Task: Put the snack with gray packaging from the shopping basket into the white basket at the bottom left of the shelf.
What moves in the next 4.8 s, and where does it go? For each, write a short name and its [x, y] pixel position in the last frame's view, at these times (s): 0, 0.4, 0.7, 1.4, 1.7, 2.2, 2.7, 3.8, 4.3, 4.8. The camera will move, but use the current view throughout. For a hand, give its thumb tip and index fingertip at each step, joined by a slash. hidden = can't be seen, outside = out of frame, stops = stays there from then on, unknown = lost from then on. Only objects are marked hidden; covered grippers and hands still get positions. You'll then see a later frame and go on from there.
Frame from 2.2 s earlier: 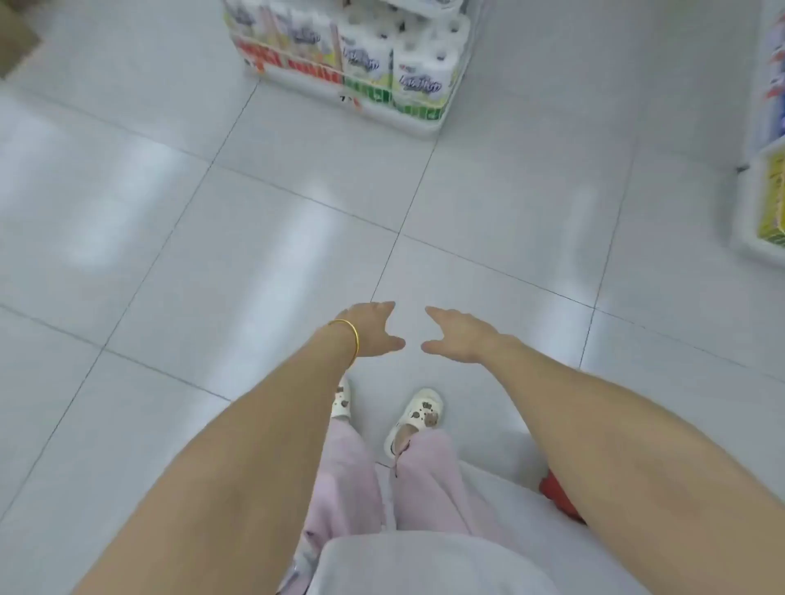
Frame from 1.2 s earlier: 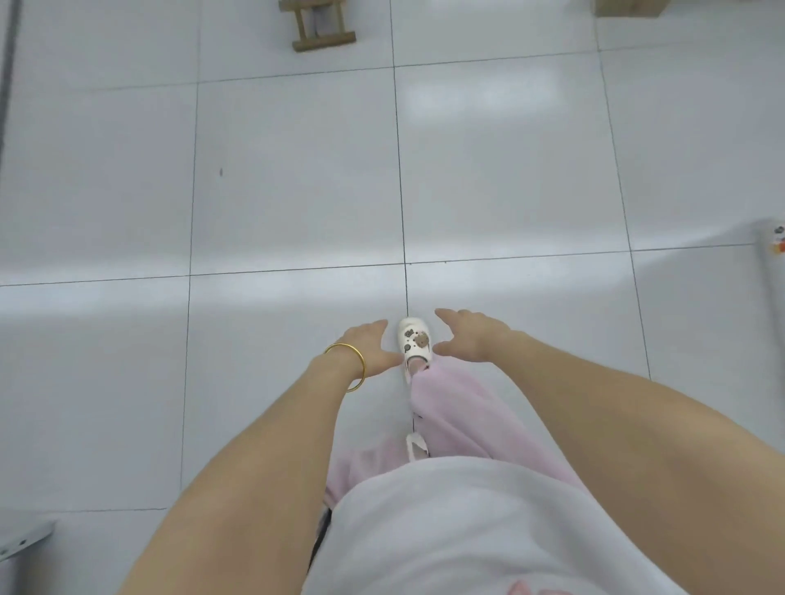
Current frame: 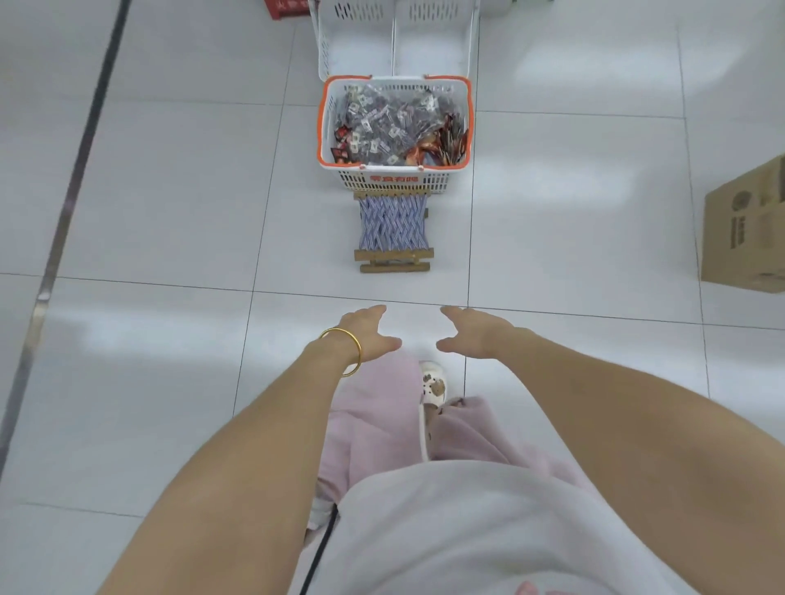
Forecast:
white shopping basket with orange handles: [394, 129] [394, 129] [394, 129] [394, 129] [394, 129] [394, 129] [394, 129] [389, 132] [333, 124] [318, 127]
left hand: [398, 339]/[381, 304] [372, 168]/[359, 149] [377, 93]/[368, 84] [382, 12]/[379, 13] [366, 48]/[364, 44] [375, 76]/[374, 63] [359, 98]/[356, 86] [312, 113]/[311, 84] [270, 89]/[261, 75] [275, 129]/[254, 133]
right hand: [438, 341]/[443, 305] [400, 175]/[411, 160] [403, 99]/[413, 88] [406, 11]/[412, 10] [393, 50]/[401, 41] [395, 83]/[399, 67] [379, 93]/[382, 73] [403, 75]/[398, 71] [354, 73]/[334, 59] [344, 82]/[326, 69]

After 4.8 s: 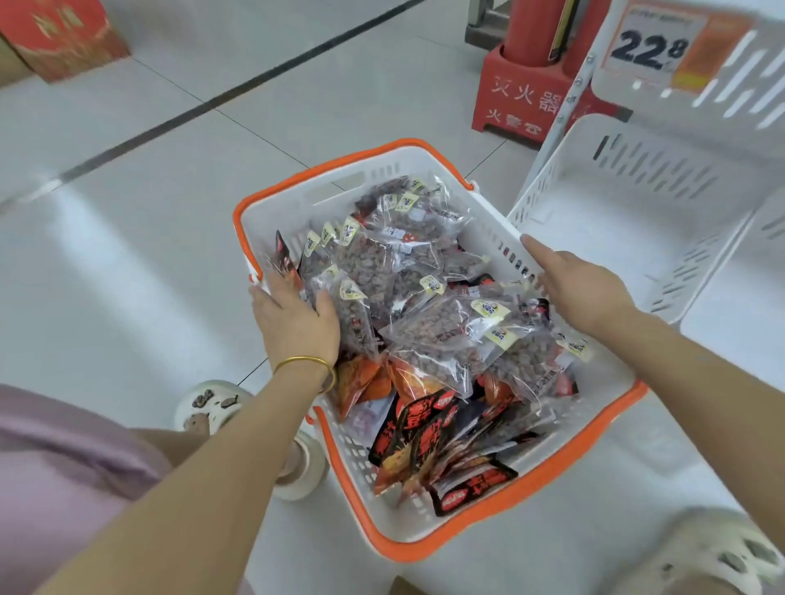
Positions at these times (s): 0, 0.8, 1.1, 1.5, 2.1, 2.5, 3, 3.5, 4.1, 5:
white shopping basket with orange handles: [423, 343] [401, 269] [411, 273] [411, 270] [411, 255] stops
gray snack packet with yellow label: hidden hidden hidden [447, 258] [470, 239] [537, 234] [551, 227] [545, 199] [603, 201] [546, 242]
gray snack packet with yellow label: [448, 341] [448, 341] [448, 341] [448, 341] [448, 341] [419, 289] [453, 250] [513, 210] [591, 207] [547, 251]
left hand: [317, 286]/[267, 266] [303, 191]/[297, 173] [314, 198]/[298, 178] [329, 204]/[329, 161] [416, 222]/[420, 214] [440, 295]/[458, 262] [486, 229]/[476, 216] [522, 168]/[508, 157] [544, 217]/[534, 176] [507, 231]/[522, 201]
right hand: [553, 276]/[527, 229] [527, 257]/[504, 200] [539, 251]/[507, 197] [494, 215]/[504, 238] [495, 218]/[505, 211] [557, 204]/[561, 216] [563, 195]/[552, 204] [564, 157]/[538, 185] [603, 209]/[626, 176] [565, 233]/[561, 211]

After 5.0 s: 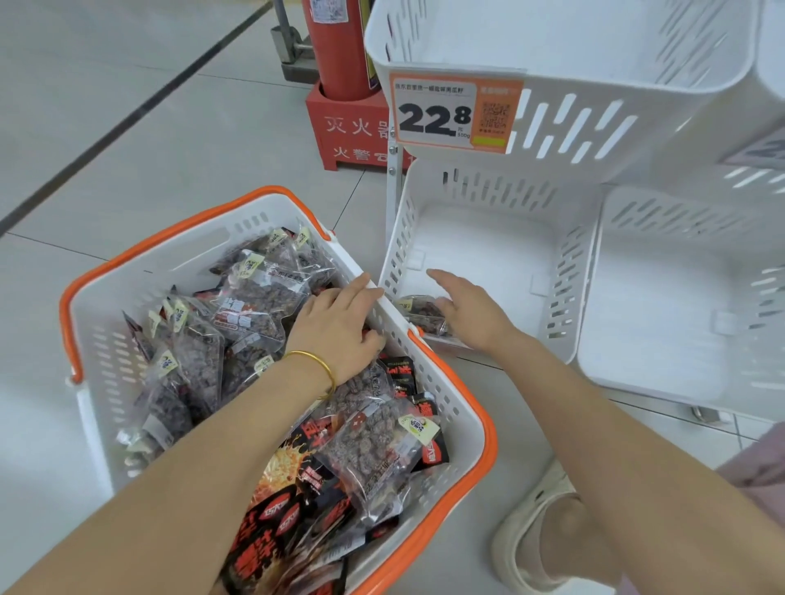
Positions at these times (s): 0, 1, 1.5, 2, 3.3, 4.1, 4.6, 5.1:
gray snack packet with yellow label: [378, 448] [378, 448] [339, 437] [375, 379] [404, 346] [477, 224] [427, 281] [427, 279]
gray snack packet with yellow label: [362, 390] [362, 390] [320, 362] [331, 357] [373, 366] [458, 245] [424, 303] [424, 297]
left hand: [375, 328]/[381, 284] [258, 362]/[280, 316] [320, 365]/[321, 322] [344, 382]/[329, 313] [389, 361]/[383, 281] [402, 304]/[366, 235] [404, 315]/[364, 257] [314, 304]/[292, 255]
right hand: [439, 297]/[429, 270] [380, 324]/[359, 300] [349, 395]/[373, 356] [404, 376]/[405, 351] [419, 303]/[411, 311] [466, 244]/[477, 203] [436, 290]/[431, 265] [430, 257]/[432, 235]

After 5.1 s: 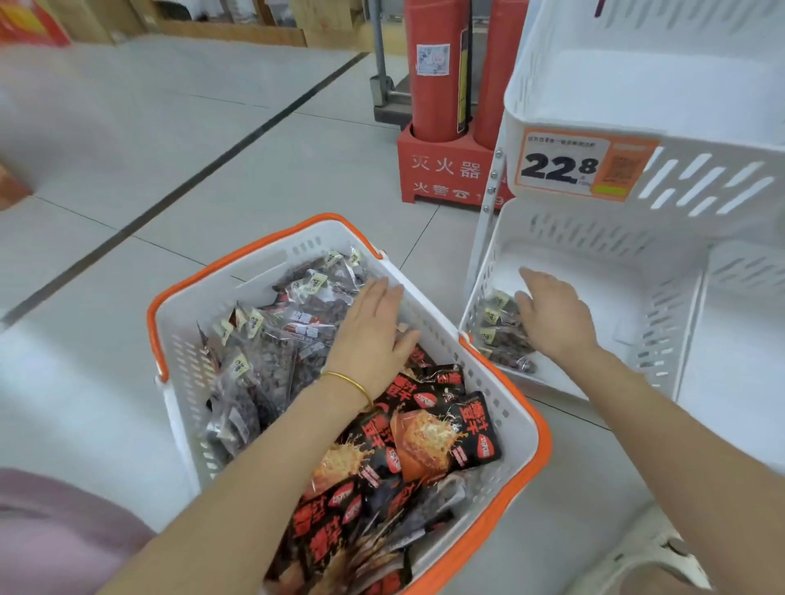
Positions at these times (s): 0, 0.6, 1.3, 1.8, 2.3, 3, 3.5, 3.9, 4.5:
pair of gray snack packets: [325, 288] [321, 295] [427, 326] [485, 346] [525, 302] [521, 287] stops
pair of gray snack packets: hidden hidden hidden hidden hidden hidden hidden [315, 374] [342, 355]
left hand: [414, 324]/[398, 276] [281, 301]/[272, 267] [378, 295]/[383, 304] [442, 290]/[463, 305] [523, 303]/[495, 256] [504, 333]/[470, 274] [398, 333]/[404, 292] [288, 352]/[231, 304] [338, 373]/[293, 289]
right hand: [522, 291]/[523, 270] [330, 297]/[384, 281] [460, 312]/[465, 287] [527, 298]/[520, 288] [545, 299]/[538, 266] [525, 288]/[523, 262] [451, 294]/[437, 262] [314, 375]/[329, 339] [373, 335]/[373, 330]

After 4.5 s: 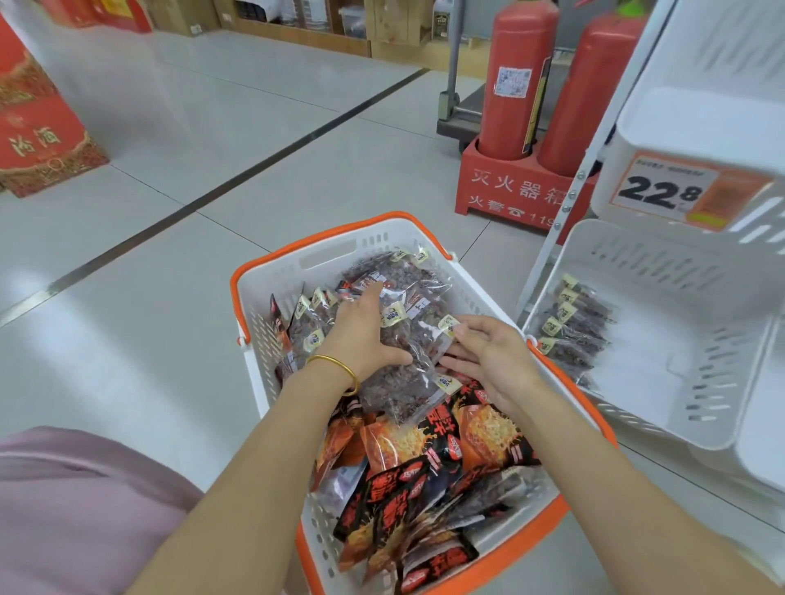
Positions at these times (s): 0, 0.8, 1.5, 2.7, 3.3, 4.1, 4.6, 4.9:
pair of gray snack packets: [415, 343] [572, 387] [693, 304] [591, 284] stops
gray snack packet with yellow label: hidden hidden hidden hidden [440, 385] [430, 345] [581, 353] [657, 363]
gray snack packet with yellow label: hidden hidden hidden hidden [402, 369] [390, 352] [549, 372] [627, 381]
left hand: [415, 358]/[379, 275] [579, 402]/[538, 282] [606, 331]/[572, 278] [498, 303]/[508, 291] [429, 376]/[432, 320] [398, 348]/[386, 336] [528, 365]/[523, 336] [590, 377]/[572, 310]
right hand: [452, 328]/[449, 323] [584, 325]/[590, 346] [691, 323]/[717, 279] [542, 337]/[532, 306] [447, 369]/[456, 338] [430, 335]/[435, 343] [587, 345]/[583, 335] [617, 398]/[620, 346]

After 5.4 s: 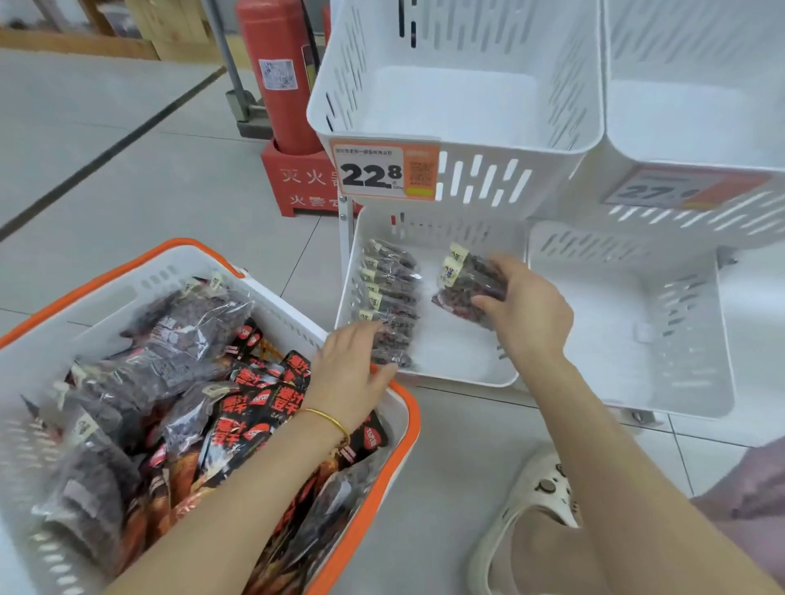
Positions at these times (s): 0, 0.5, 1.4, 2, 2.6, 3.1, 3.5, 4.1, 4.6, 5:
gray snack packet with yellow label: [476, 276] [437, 242] [420, 250] [398, 240] stops
gray snack packet with yellow label: [466, 297] [437, 254] [438, 268] [439, 287] [439, 287] [446, 333] [452, 329] [447, 363] [443, 368] [443, 368]
left hand: [395, 360]/[382, 316] [379, 307]/[374, 291] [379, 311]/[373, 289] [382, 307]/[374, 290] [379, 311]/[373, 286] [378, 310]/[373, 285] [379, 309]/[375, 284] [382, 300]/[376, 288] [89, 429]/[123, 391] [39, 473]/[73, 417]
right hand: [482, 292]/[491, 257] [445, 256]/[449, 224] [448, 247]/[452, 267] [420, 233]/[423, 254] [462, 284]/[463, 271] [426, 326]/[449, 310] [458, 329]/[440, 298] [459, 349]/[439, 340] [231, 422]/[202, 404] [191, 390]/[206, 380]

